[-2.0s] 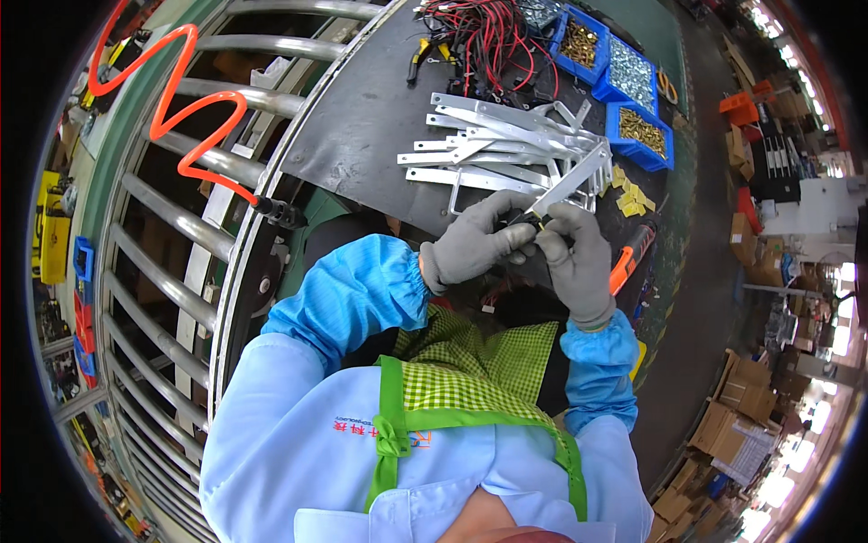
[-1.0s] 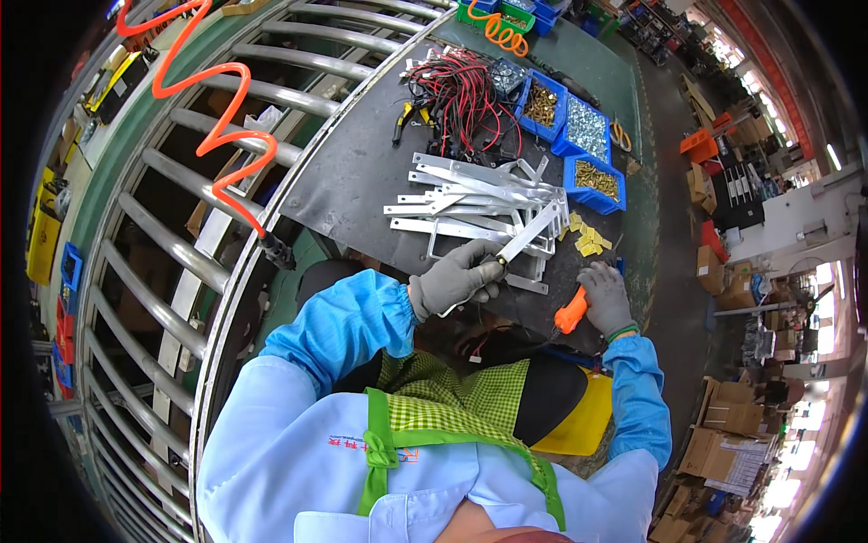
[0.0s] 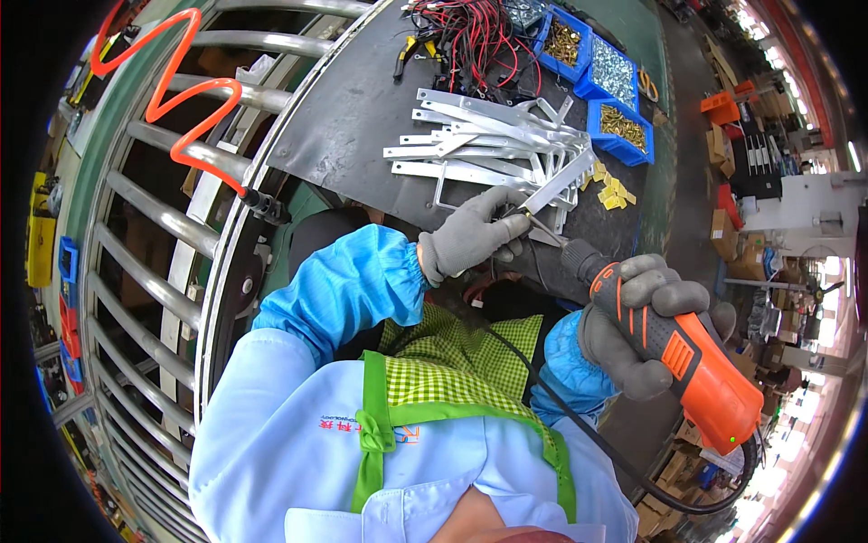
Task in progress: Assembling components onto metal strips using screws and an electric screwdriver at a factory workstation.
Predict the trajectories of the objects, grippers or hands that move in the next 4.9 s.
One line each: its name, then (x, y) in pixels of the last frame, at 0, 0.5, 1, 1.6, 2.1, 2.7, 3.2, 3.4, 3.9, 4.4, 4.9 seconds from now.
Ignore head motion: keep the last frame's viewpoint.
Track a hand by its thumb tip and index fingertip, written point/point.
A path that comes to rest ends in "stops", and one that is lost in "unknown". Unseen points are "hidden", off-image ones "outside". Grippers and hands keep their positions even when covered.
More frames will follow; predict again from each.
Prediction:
orange electric screwdriver: (658, 333) (635, 348) (645, 382) (601, 266) (607, 258) stops
bent metal strip with black sensor: (526, 210) (526, 223) (540, 248) (521, 243) (519, 254) (540, 212) (523, 215) (530, 215) (511, 207) stops
bent metal strip: hidden hidden hidden hidden (530, 164) (638, 87) (594, 22) (764, 41) (662, 162) (683, 123) (685, 45)
left hand: (526, 222)/(527, 212) (528, 235)/(526, 224) (538, 252)/(539, 233) (513, 266)/(537, 235) (507, 263)/(530, 233) (519, 221)/(525, 198) (511, 230)/(530, 193) (532, 236)/(548, 184) (499, 19)/(477, 6) outside outside
right hand: (663, 397)/(744, 307) (599, 396)/(677, 299) (601, 395)/(618, 348) (612, 253)/(596, 240) (512, 184)/(504, 165) (607, 84)/(602, 86) (577, 0)/(563, 8) (758, 9)/outside (649, 144)/(627, 168) (663, 105)/(646, 115) (662, 17)/(644, 19)

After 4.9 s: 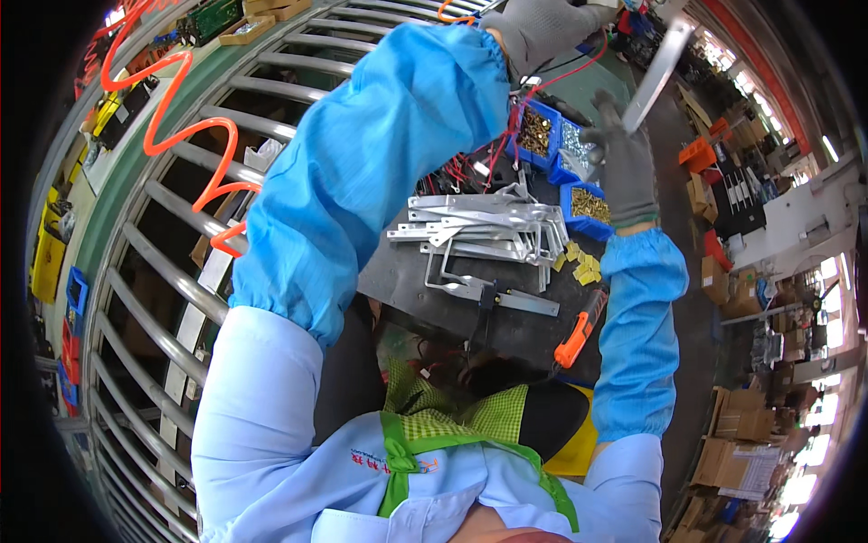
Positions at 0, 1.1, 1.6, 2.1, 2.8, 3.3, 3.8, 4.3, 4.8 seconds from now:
bent metal strip: (629, 125) (837, 150) (842, 262) (705, 433) (514, 370) (517, 376) (519, 348) (506, 324) (486, 341)
black sensor with red and black wires: (570, 61) (774, 118) (584, 362) (466, 282) (516, 279) (505, 284) (517, 323) (508, 316) (484, 345)
left hand: (616, 30)/(606, 14) (492, 150)/(496, 130) (560, 377)/(586, 341) (459, 260)/(483, 274) (494, 277)/(519, 266) (492, 288)/(513, 275) (516, 336)/(530, 314) (505, 318)/(515, 302) (476, 335)/(496, 340)

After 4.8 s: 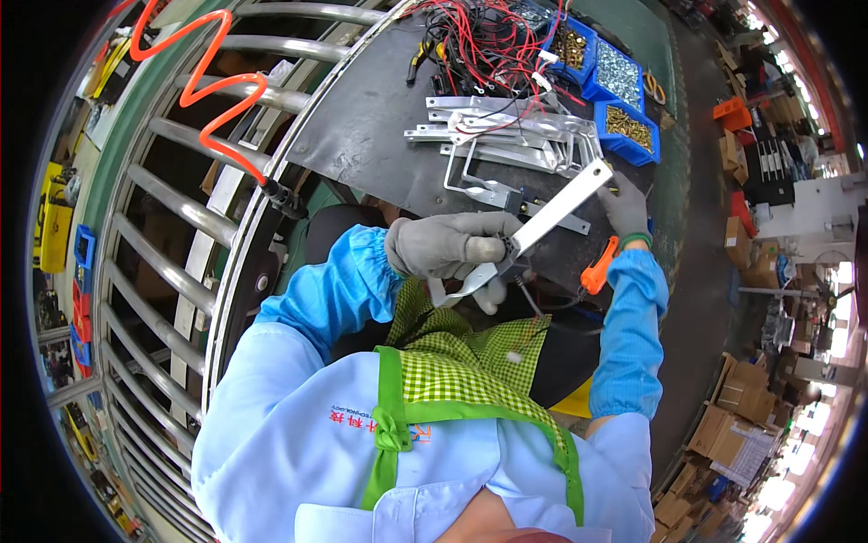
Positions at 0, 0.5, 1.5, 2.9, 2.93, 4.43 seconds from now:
bent metal strip: (513, 248) (515, 202) (516, 232) (516, 225) (515, 224) (548, 213)
black sensor with red and black wires: (510, 252) (517, 207) (512, 237) (511, 229) (510, 228) (541, 220)
small yellow pad: hidden (624, 169) (526, 235) hidden hidden hidden
left hand: (502, 239)/(524, 249) (508, 200)/(521, 195) (514, 249)/(528, 228) (509, 235)/(519, 220) (508, 235)/(519, 220) (544, 238)/(550, 199)
right hand: (603, 186)/(608, 173) (622, 168)/(624, 169) (539, 243)/(532, 219) (627, 133)/(628, 131) (624, 133)/(626, 133) (528, 224)/(565, 207)

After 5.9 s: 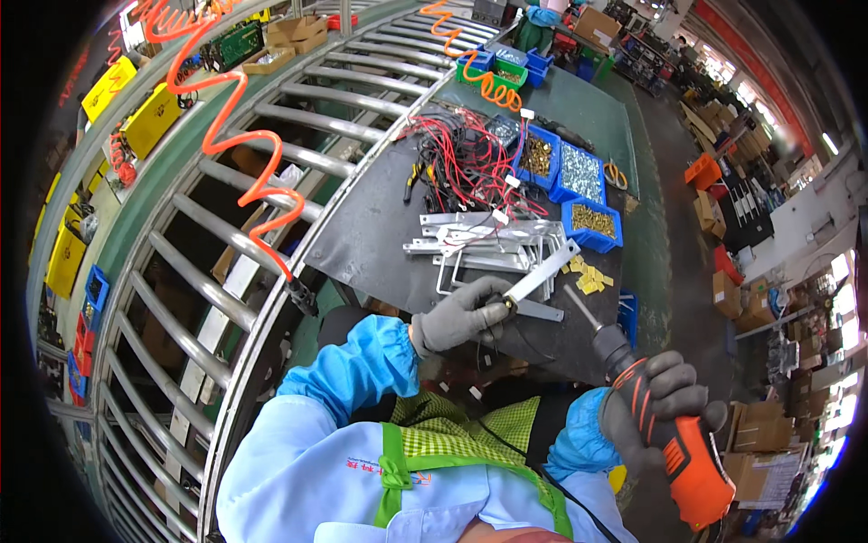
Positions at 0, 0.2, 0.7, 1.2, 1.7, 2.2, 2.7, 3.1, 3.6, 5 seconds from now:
orange electric screwdriver: (662, 421) (648, 420) (648, 430) (642, 418) (637, 407) (621, 404) (616, 396) (672, 404) (579, 330) (584, 329)
bent metal strip: (510, 300) (512, 298) (537, 308) (535, 297) (530, 295) (528, 318) (524, 350) (520, 334) (512, 318) (498, 316)
black sensor with red and black wires: (509, 304) (510, 302) (531, 311) (531, 301) (528, 298) (524, 322) (519, 351) (516, 337) hidden (497, 317)
left hand: (505, 311)/(514, 295) (506, 310)/(516, 297) (534, 317)/(539, 304) (530, 308)/(534, 294) (529, 305)/(532, 291) (525, 331)/(529, 312) (525, 356)/(527, 347) (517, 357)/(527, 325) (497, 332)/(522, 309) (525, 256)/(531, 224)
right hand: (649, 469)/(728, 402) (606, 472)/(693, 405) (597, 472)/(668, 404) unknown

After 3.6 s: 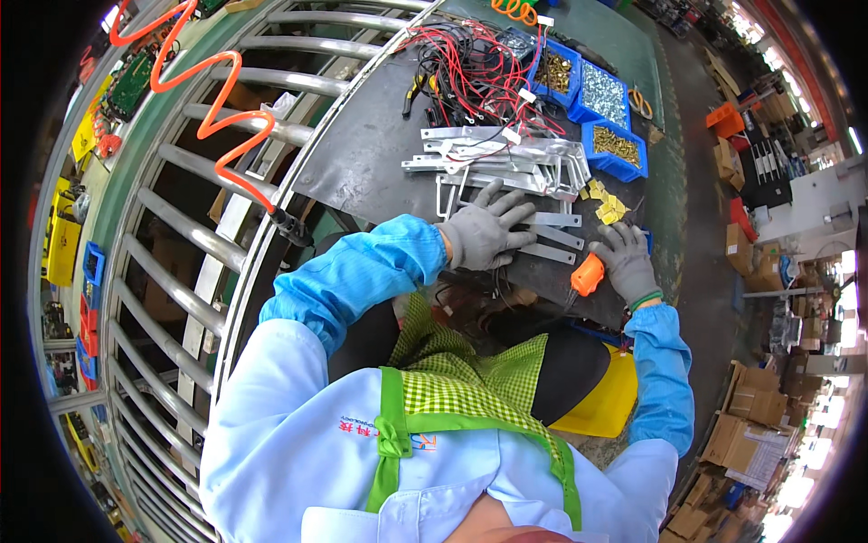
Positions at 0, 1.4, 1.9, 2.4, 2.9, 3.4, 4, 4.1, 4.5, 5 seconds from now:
bent metal strip: hidden (574, 58) outside (799, 56) (797, 435) (588, 320) (532, 300) (533, 303) (535, 309) (526, 322)
black sensor with red and black wires: hidden (533, 65) (559, 57) (648, 76) (469, 218) (508, 183) (539, 202) (538, 204) (531, 213) (527, 219)
left hand: (507, 261)/(535, 237) (541, 178)/(550, 142) (503, 161)/(497, 135) (583, 212)/(584, 156) (453, 206)/(492, 205) (490, 156)/(518, 177) (525, 200)/(550, 188) (523, 204)/(545, 190) (518, 213)/(541, 198) (509, 219)/(538, 207)
right hand: (611, 260)/(593, 248) (554, 42)/(556, 42) unknown

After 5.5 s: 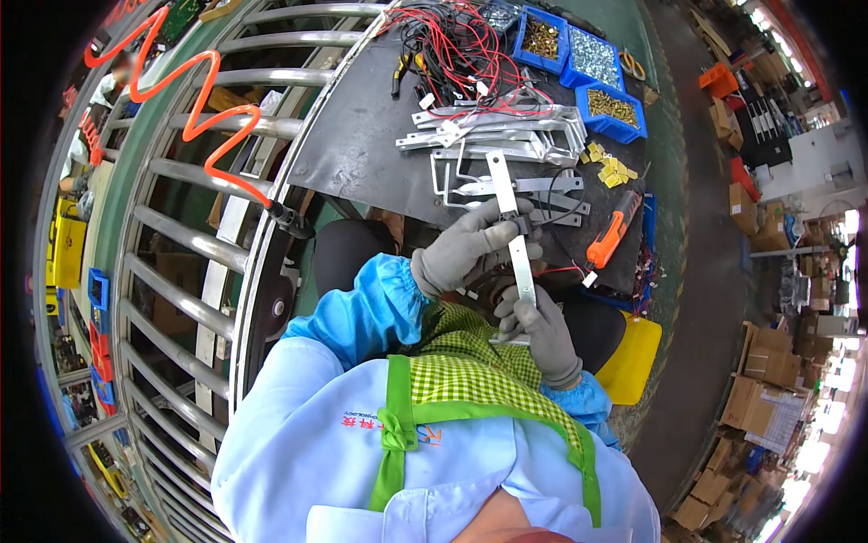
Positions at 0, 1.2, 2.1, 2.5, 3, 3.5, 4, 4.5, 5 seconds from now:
bent metal strip: (522, 269) (499, 221) (514, 214) (514, 217) (513, 235) (514, 242) (519, 237) (517, 205) (531, 194)
black sensor with red and black wires: (514, 223) (497, 225) (511, 223) (513, 225) (506, 239) (507, 246) (516, 239) (513, 209) (529, 199)
small yellow pad: hidden hidden (525, 214) (525, 220) (519, 238) (515, 241) hidden hidden hidden
left hand: (514, 231)/(531, 214) (499, 232)/(512, 226) (510, 238)/(522, 210) (512, 240)/(522, 215) (508, 251)/(520, 227) (509, 256)/(522, 232) (513, 244)/(523, 231) (513, 217)/(524, 205) (526, 205)/(539, 193)
right hand: (523, 295)/(507, 299) (584, 152)/(586, 142) (542, 218)/(545, 208) (539, 223)/(541, 213) (530, 242)/(521, 223) (530, 249)/(523, 229) (536, 242)/(525, 214) (619, 121)/(625, 112) (625, 116)/(624, 112)

